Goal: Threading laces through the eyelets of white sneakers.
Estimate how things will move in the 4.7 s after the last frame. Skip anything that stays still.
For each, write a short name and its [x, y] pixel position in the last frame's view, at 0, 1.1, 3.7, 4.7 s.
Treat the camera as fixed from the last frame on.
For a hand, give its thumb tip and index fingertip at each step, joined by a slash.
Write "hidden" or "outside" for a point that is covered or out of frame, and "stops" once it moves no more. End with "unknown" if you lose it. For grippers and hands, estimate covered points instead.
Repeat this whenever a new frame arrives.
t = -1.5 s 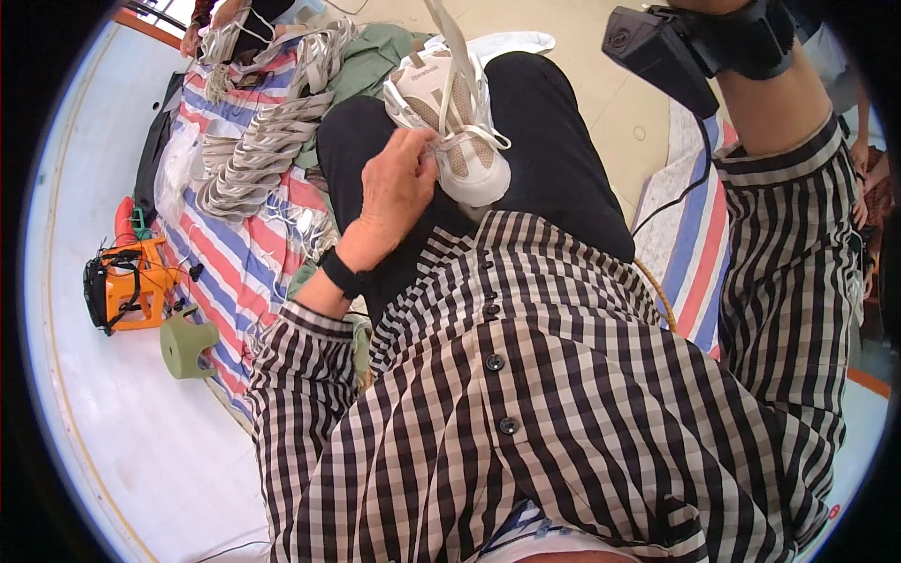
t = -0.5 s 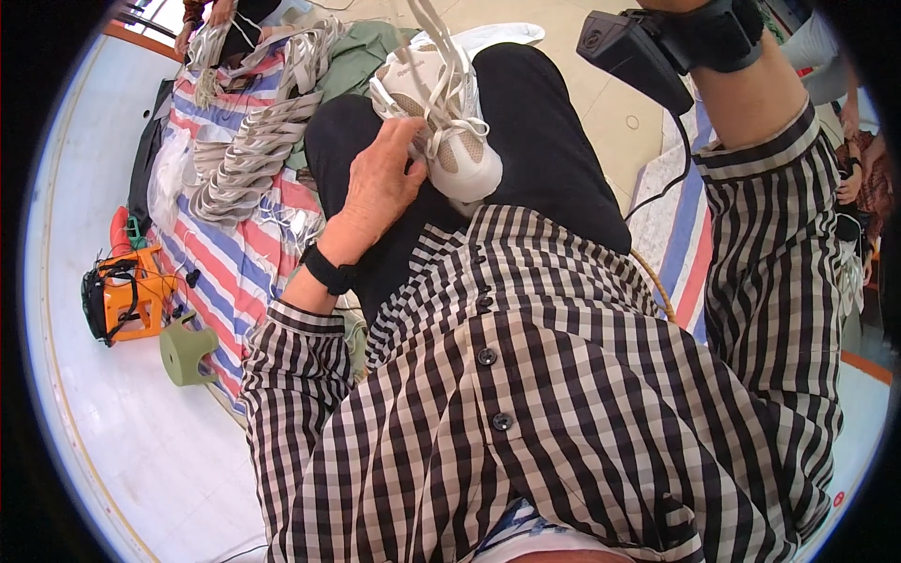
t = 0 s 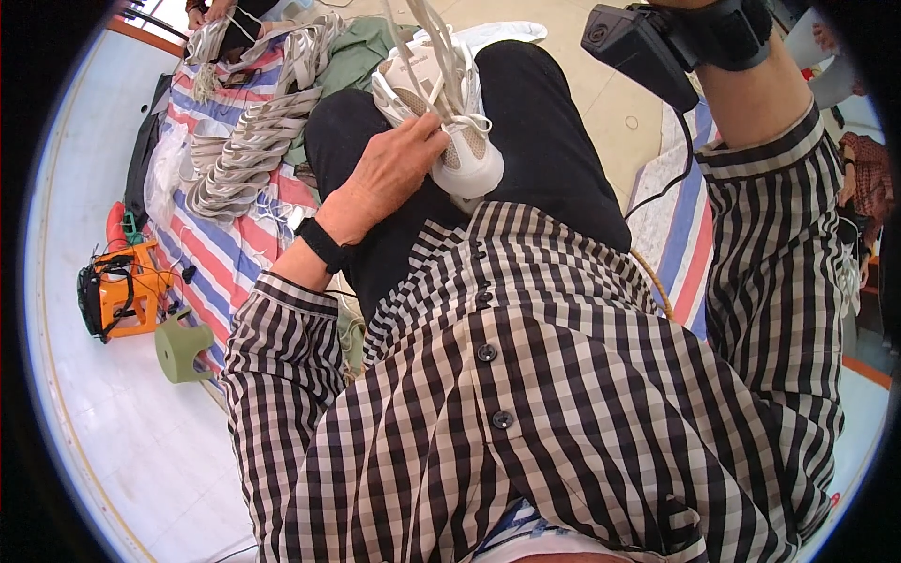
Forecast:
left hand: [426, 154]/[436, 143] [420, 158]/[420, 169] [202, 134]/[214, 133] [428, 185]/[440, 140]

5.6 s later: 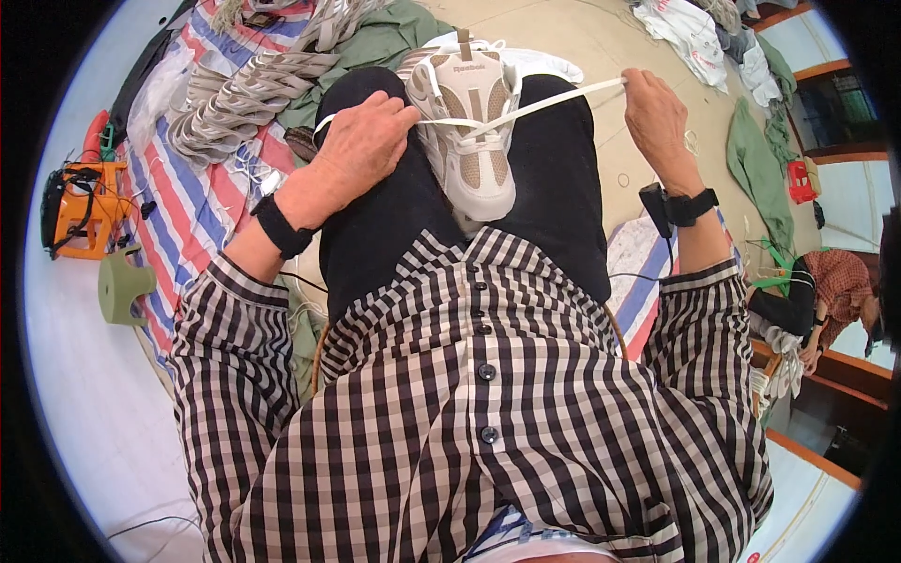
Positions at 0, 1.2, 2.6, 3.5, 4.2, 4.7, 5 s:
white flat shoelace: [480, 127] [491, 137] [464, 136] [477, 135] [478, 128] [471, 147] [475, 142]
left hand: [397, 133]/[412, 116] [129, 263]/[128, 254] [161, 346]/[162, 345] [438, 131]/[445, 129] [440, 133]/[444, 125] [439, 141]/[443, 132] [443, 137]/[445, 125]
right hand: [635, 86]/[630, 80] [808, 252]/[809, 243] [520, 120]/[522, 123] [523, 122]/[525, 122] [521, 119]/[520, 119] [513, 133]/[509, 126] [523, 137]/[515, 125]

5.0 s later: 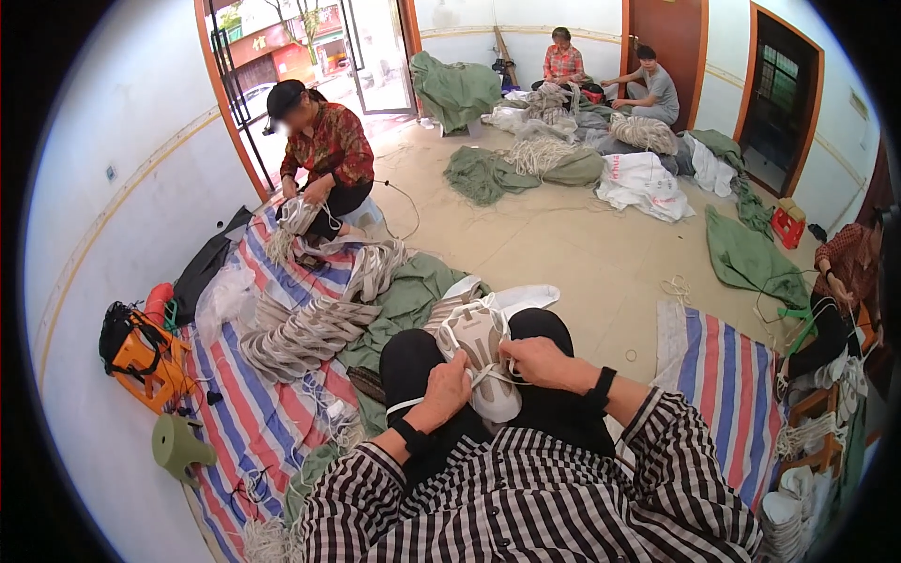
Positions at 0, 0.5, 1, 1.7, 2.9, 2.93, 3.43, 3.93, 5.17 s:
right hand: [517, 359]/[509, 353] [831, 403]/[834, 221] unknown

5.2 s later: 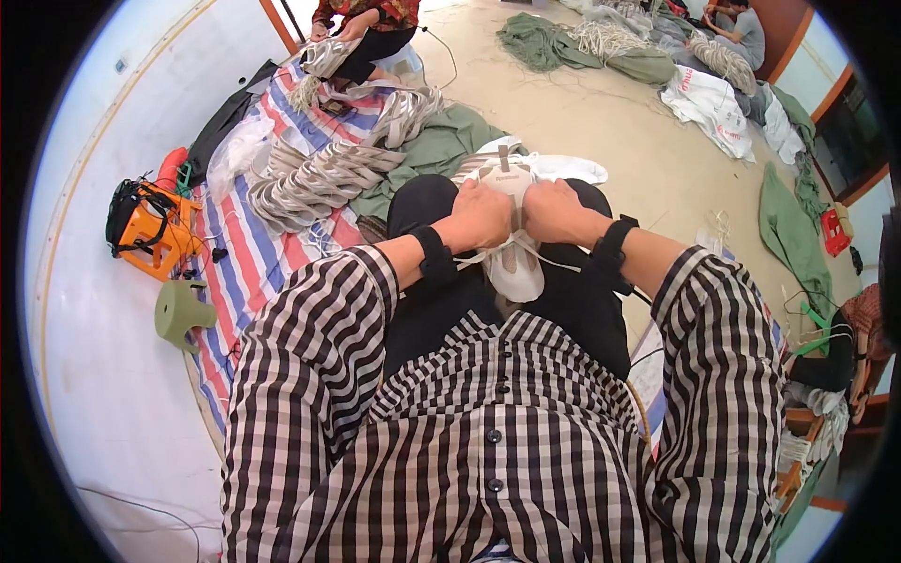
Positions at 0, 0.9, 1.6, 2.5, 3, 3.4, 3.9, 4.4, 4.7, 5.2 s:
white flat shoelace: [512, 241] [499, 242] [518, 237] [513, 230] [508, 231] [505, 231] [509, 229] [514, 226] [523, 224] [510, 227]
left hand: [492, 230]/[490, 224] [563, 379]/[574, 368] [708, 50]/[697, 82] [459, 227]/[457, 227] [385, 233]/[383, 232] [288, 231]/[285, 228] [278, 229]/[277, 227] [504, 257]/[493, 245] [518, 238]/[505, 230] [470, 231]/[465, 226]
right hand: [535, 222]/[539, 215] [412, 188]/[424, 204] [556, 259]/[546, 238] [624, 224]/[620, 223] [596, 215]/[588, 238] [545, 223]/[544, 240] [552, 220]/[549, 217] [545, 217]/[548, 214] [539, 210]/[541, 205] [567, 203]/[567, 198]

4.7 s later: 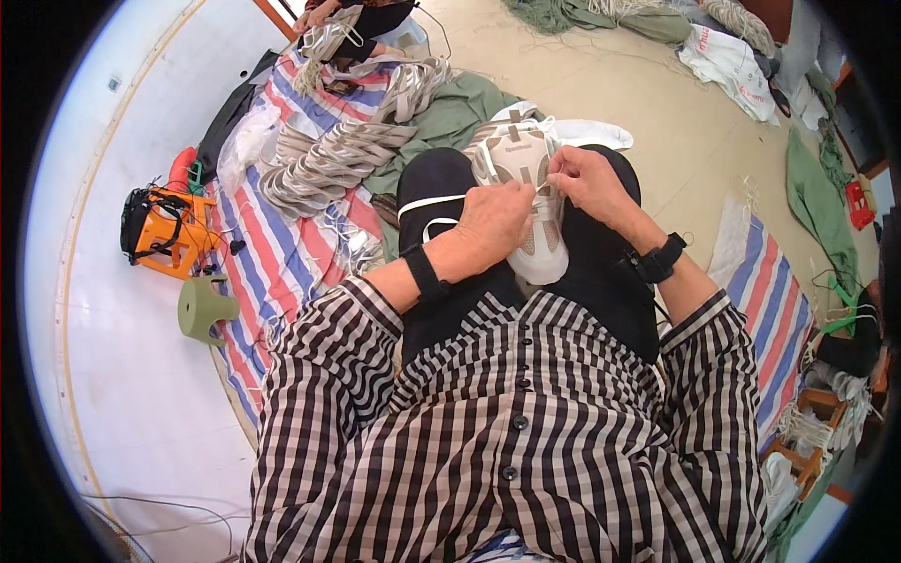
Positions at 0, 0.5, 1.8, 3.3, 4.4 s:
white flat shoelace: [538, 197] [523, 202] [530, 197] [517, 203] [523, 202]
left hand: [533, 212]/[518, 205] [480, 208]/[475, 203] [494, 205]/[494, 195] [487, 202]/[484, 195] [454, 205]/[452, 204]
right hand: [553, 180]/[556, 174] [583, 171]/[582, 166] [779, 70]/[785, 79] [549, 208]/[553, 205] [569, 190]/[567, 178]

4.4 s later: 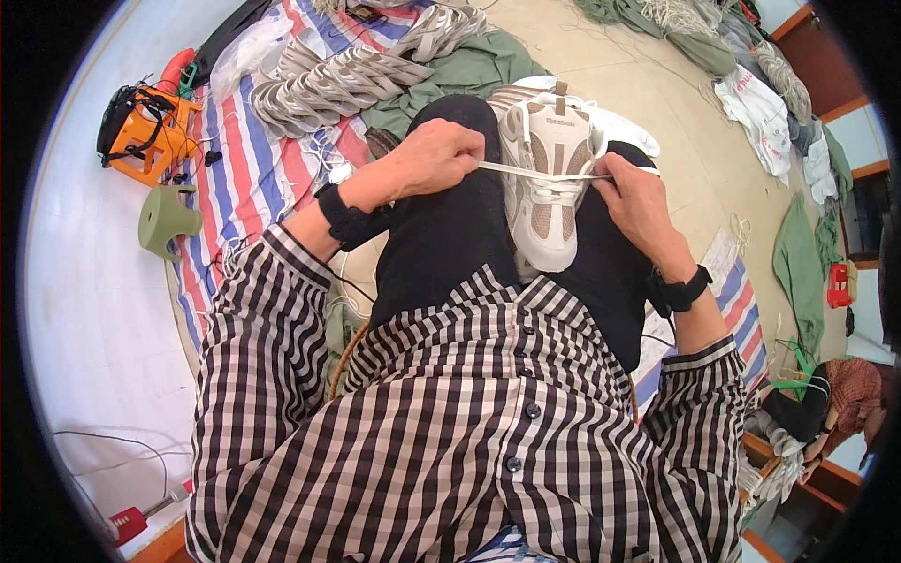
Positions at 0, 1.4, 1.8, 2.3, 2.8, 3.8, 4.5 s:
left hand: [476, 159]/[473, 157] [430, 124]/[438, 95] [508, 175]/[510, 163] [386, 138]/[398, 127] [349, 148]/[349, 145] [232, 247]/[232, 248] [236, 304]/[235, 301]
right hand: [600, 182]/[602, 169] [766, 257]/[763, 256] [780, 305]/[780, 297] [787, 329]/[786, 319] [831, 332]/[826, 325] [617, 179]/[614, 174] [607, 179]/[608, 175]

